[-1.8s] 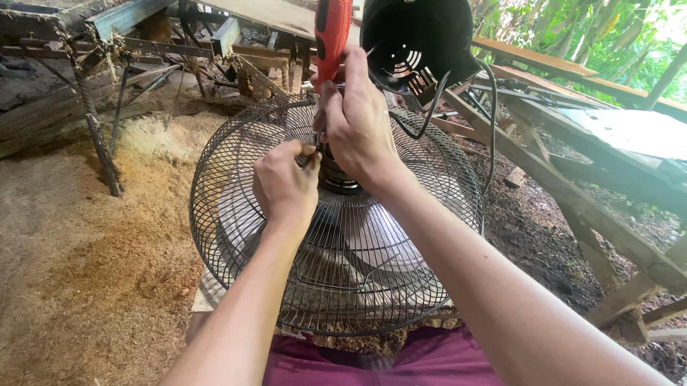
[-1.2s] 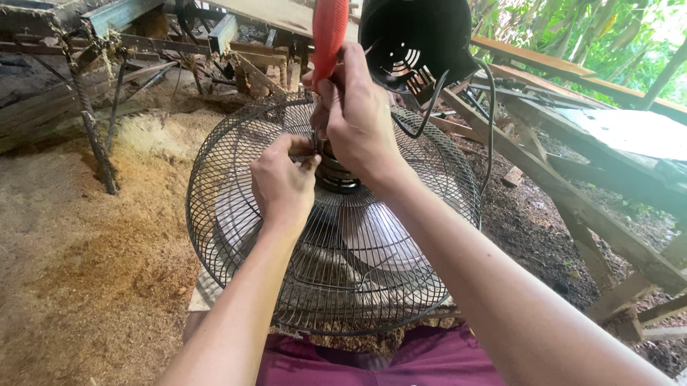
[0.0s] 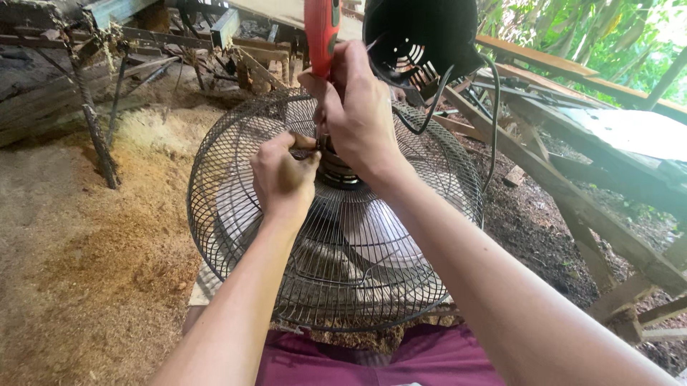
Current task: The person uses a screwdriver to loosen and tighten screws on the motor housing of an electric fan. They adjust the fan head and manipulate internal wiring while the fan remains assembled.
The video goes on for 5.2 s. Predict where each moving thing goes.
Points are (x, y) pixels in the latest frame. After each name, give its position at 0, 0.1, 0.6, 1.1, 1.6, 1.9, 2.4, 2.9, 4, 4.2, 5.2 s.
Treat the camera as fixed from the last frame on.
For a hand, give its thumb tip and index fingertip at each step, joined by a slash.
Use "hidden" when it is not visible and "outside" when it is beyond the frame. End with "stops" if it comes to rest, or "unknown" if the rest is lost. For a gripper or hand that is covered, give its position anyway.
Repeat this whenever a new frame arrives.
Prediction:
red-handled screwdriver: (320, 45) (317, 44) (332, 48) (336, 43) (331, 47) (332, 48) stops
right hand: (311, 79)/(328, 68) (319, 77)/(314, 70) (310, 78)/(331, 69) (316, 79)/(328, 68) (333, 77)/(330, 58) (312, 83)/(329, 70) (320, 73)/(331, 64) (337, 73)/(334, 51) (332, 78)/(317, 52) (333, 81)/(325, 42) (314, 79)/(331, 66)

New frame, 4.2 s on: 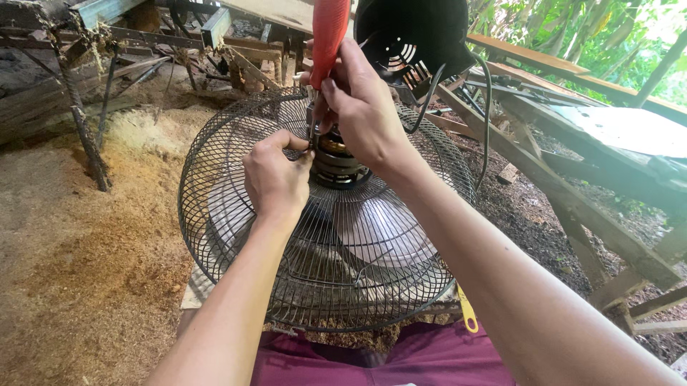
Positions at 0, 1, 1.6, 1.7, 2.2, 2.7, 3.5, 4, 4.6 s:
red-handled screwdriver: (326, 49) (328, 47) (324, 49) (328, 50) (346, 65) (333, 47) stops
right hand: (325, 79)/(317, 40) (306, 77)/(323, 64) (303, 81)/(322, 67) (305, 82)/(326, 70) (298, 87)/(315, 66) (321, 84)/(323, 55) (310, 80)/(326, 50) (327, 78)/(318, 34) (312, 84)/(328, 66)

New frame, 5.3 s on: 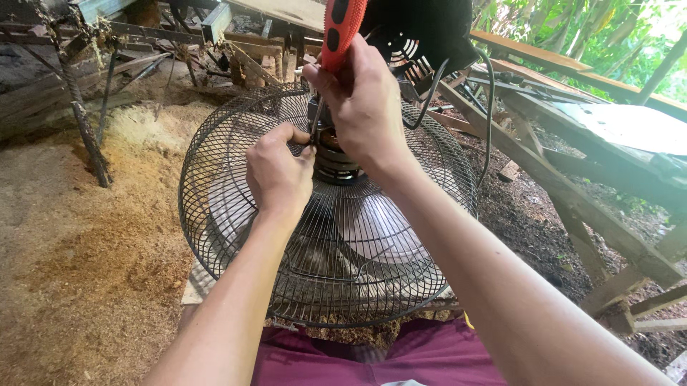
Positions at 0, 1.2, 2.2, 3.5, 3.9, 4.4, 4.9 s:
red-handled screwdriver: (337, 41) (337, 44) (340, 46) (353, 55) (347, 58) (349, 51) (355, 47)
right hand: (310, 70)/(332, 56) (323, 76)/(333, 54) (324, 74)/(325, 40) (328, 80)/(342, 55) (323, 81)/(345, 55) (333, 78)/(339, 39) (317, 73)/(344, 51)

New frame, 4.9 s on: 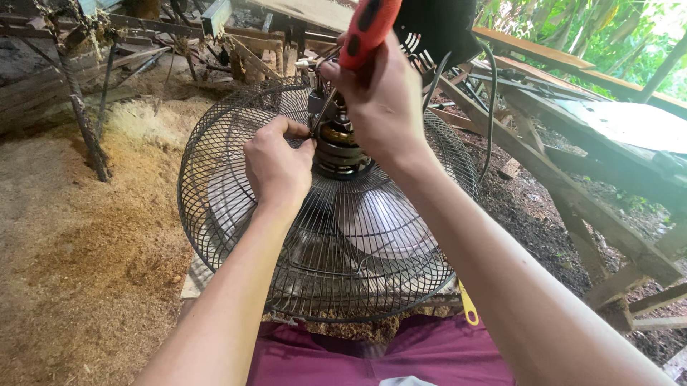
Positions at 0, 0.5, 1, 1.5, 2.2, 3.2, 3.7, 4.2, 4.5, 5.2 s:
red-handled screwdriver: (361, 41) (378, 50) (353, 100) (349, 114) (381, 121) (472, 166) (533, 213) (491, 229) stops
left hand: (311, 142)/(304, 136) (310, 135)/(305, 132) (312, 129)/(309, 130) (303, 111)/(301, 113) (350, 86)/(355, 88) (408, 142)/(409, 146) (379, 139)/(385, 145) (360, 150)/(366, 153) (354, 152)/(361, 154) (305, 140)/(312, 140)
right hand: (322, 66)/(349, 45) (370, 79)/(376, 53) (347, 118)/(361, 97) (342, 132)/(356, 108) (358, 126)/(356, 132) (444, 167)/(439, 179) (509, 216)/(519, 220) (474, 229)/(487, 235) (467, 232)/(488, 236) (477, 238)/(486, 238)

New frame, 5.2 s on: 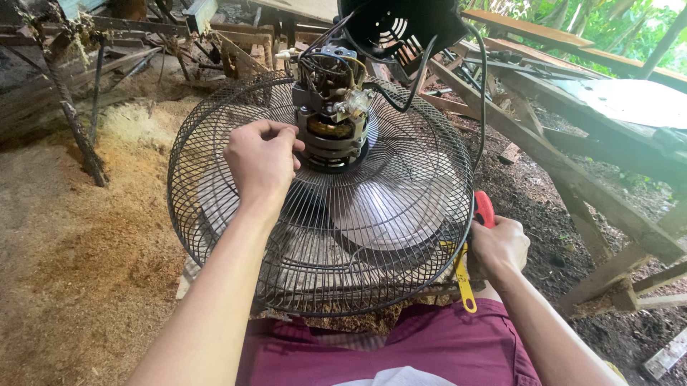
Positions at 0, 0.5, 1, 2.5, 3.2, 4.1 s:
red-handled screwdriver: (486, 214) (495, 207) (491, 206) (495, 195) (496, 196) (487, 195)
left hand: (289, 133)/(296, 133) (208, 144)/(193, 123) (198, 154)/(165, 137) (299, 153)/(261, 92) (355, 145)/(317, 107) (340, 135)/(340, 109)
right hand: (472, 222)/(482, 222) (477, 204)/(477, 219) (475, 200)/(470, 215) (479, 188)/(475, 214) (480, 189)/(476, 215) (464, 181)/(470, 214)

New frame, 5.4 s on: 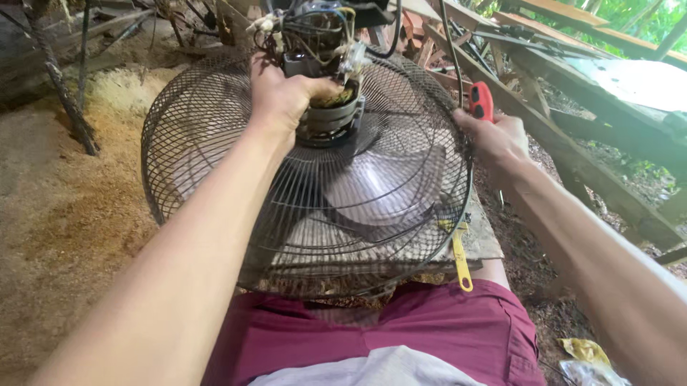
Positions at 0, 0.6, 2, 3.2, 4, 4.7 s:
red-handled screwdriver: (483, 109) (492, 110) (505, 145) (515, 150) (526, 146) (510, 112)
electric fan head with black wire cage: (311, 159) (324, 166) (330, 166) (336, 171) (341, 165) (344, 163)
left hand: (337, 87)/(324, 64) (363, 99)/(322, 66) (346, 119)/(332, 56) (374, 128)/(292, 82) (369, 135)/(313, 112) (385, 125)/(312, 76)
right hand: (457, 115)/(468, 134) (473, 116)/(477, 124) (472, 147)/(479, 146) (503, 153)/(499, 171) (511, 149)/(522, 187) (498, 119)/(508, 133)

